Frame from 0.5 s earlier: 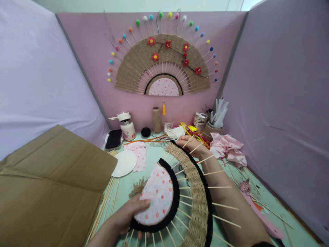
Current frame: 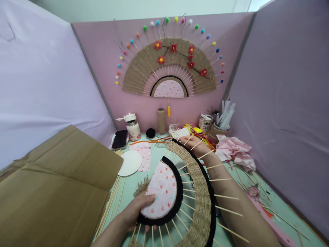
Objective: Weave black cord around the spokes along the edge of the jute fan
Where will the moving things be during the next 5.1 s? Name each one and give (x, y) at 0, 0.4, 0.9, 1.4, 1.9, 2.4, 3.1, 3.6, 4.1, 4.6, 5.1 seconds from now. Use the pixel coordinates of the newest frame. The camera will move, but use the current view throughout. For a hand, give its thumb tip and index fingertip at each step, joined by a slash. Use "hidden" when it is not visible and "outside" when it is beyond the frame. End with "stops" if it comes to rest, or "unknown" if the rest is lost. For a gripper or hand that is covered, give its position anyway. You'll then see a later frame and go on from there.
woven jute fan with wooden spokes: (179, 195) (182, 194) (178, 205) (176, 206) (175, 205) (175, 206) (174, 204) (174, 206) (172, 206) (172, 207) (167, 202)
black cord: (189, 176) (189, 174) (203, 187) (204, 188) (206, 189) (207, 192) (208, 196) (206, 192) (205, 187) (206, 187) (204, 186)
left hand: (157, 195)/(164, 196) (159, 198)/(165, 207) (157, 162)/(155, 157) (169, 157)/(167, 152) (168, 153)/(163, 147) (165, 150)/(167, 143) (165, 151)/(166, 142) (165, 150)/(165, 141) (165, 153)/(167, 143) (164, 152)/(166, 143) (157, 148)/(160, 139)
right hand: (180, 140)/(176, 141) (178, 143)/(178, 147) (170, 152)/(171, 154) unknown

